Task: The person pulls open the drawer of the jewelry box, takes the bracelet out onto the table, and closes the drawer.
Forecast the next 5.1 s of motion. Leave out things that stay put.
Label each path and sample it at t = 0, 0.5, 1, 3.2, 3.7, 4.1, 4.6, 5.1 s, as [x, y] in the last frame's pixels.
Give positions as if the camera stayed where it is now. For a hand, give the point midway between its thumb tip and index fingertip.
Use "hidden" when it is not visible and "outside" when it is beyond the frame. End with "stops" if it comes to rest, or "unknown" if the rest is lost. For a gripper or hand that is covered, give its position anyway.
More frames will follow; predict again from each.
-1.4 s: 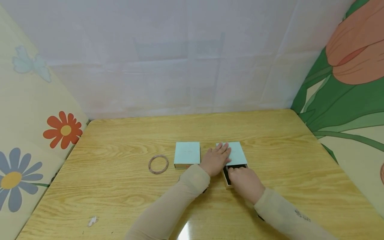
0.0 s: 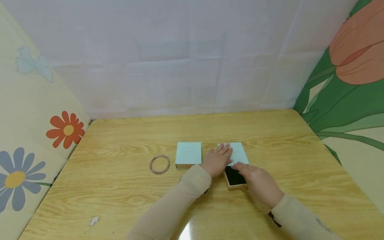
pinkish bangle bracelet: hidden [243, 167] [246, 167] [263, 164] stops
right hand: [241, 172] [246, 163] [253, 161] [273, 156] stops

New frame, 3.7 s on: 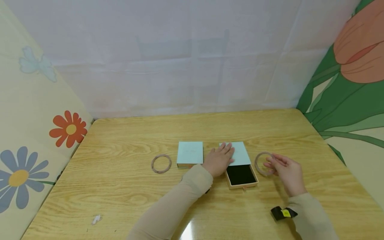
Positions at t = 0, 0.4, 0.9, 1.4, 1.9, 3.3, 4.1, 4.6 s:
right hand: [275, 156] [275, 157] [275, 158] [273, 157] [273, 159] [273, 162] [269, 168] [262, 177]

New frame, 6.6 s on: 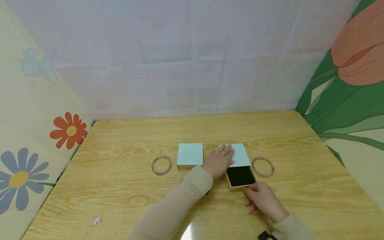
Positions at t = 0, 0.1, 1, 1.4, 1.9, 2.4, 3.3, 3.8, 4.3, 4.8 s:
right hand: [247, 197] [247, 197] [246, 195] [245, 194] [245, 193] [245, 192] [244, 190] [244, 189] stops

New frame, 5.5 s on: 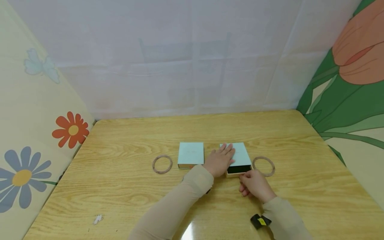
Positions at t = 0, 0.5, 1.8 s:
right hand: [242, 183] [242, 182] [240, 175]

